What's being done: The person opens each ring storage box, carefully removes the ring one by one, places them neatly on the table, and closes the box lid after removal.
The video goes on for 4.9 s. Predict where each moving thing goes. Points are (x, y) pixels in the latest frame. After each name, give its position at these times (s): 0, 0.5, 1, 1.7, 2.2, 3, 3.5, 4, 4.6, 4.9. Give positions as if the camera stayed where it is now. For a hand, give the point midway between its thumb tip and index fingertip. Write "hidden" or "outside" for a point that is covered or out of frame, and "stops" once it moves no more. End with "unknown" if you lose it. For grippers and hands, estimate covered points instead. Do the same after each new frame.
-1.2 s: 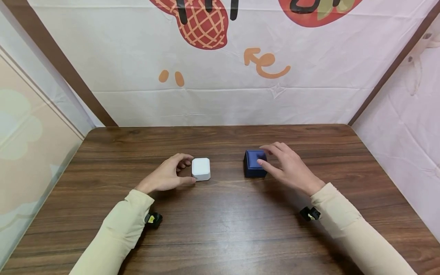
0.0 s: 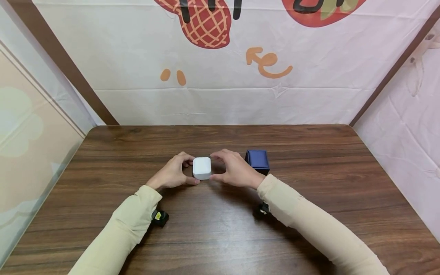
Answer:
thin gold ring: hidden hidden hidden (202, 169) (202, 169) (202, 169) (202, 169) (202, 169) (204, 185) (203, 189)
right hand: (202, 167) (198, 168) (197, 167) (196, 158) (199, 166) (195, 170) (195, 170) (196, 169) (197, 185) (196, 189)

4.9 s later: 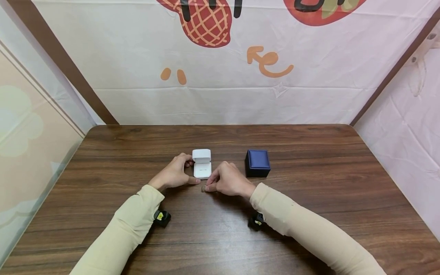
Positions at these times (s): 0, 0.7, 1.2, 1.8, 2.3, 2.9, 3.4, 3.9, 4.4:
right hand: (196, 188) (196, 190) (197, 186) (199, 164) (200, 154) (197, 157) (196, 159) (197, 163) (198, 167)

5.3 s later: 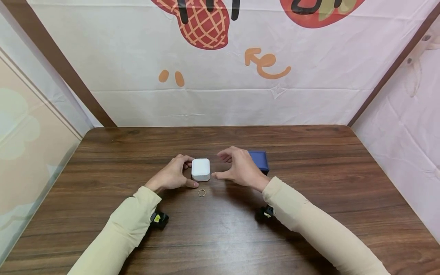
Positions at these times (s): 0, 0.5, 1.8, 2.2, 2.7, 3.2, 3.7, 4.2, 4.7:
left hand: (188, 173) (196, 164) (239, 160) (242, 162) (242, 160) (241, 155) (242, 152) stops
right hand: (207, 165) (238, 154) (254, 167) stops

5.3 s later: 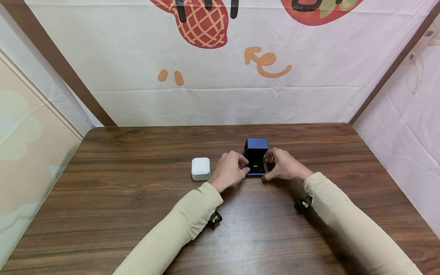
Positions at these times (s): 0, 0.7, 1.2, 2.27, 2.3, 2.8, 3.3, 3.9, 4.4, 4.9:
gold ring: (255, 166) (255, 167) (255, 167) (256, 186) (255, 188) (253, 194) stops
left hand: (240, 165) (245, 166) (246, 167) (245, 187) (244, 188) (236, 190) (235, 189) (237, 156) (240, 152) (243, 148)

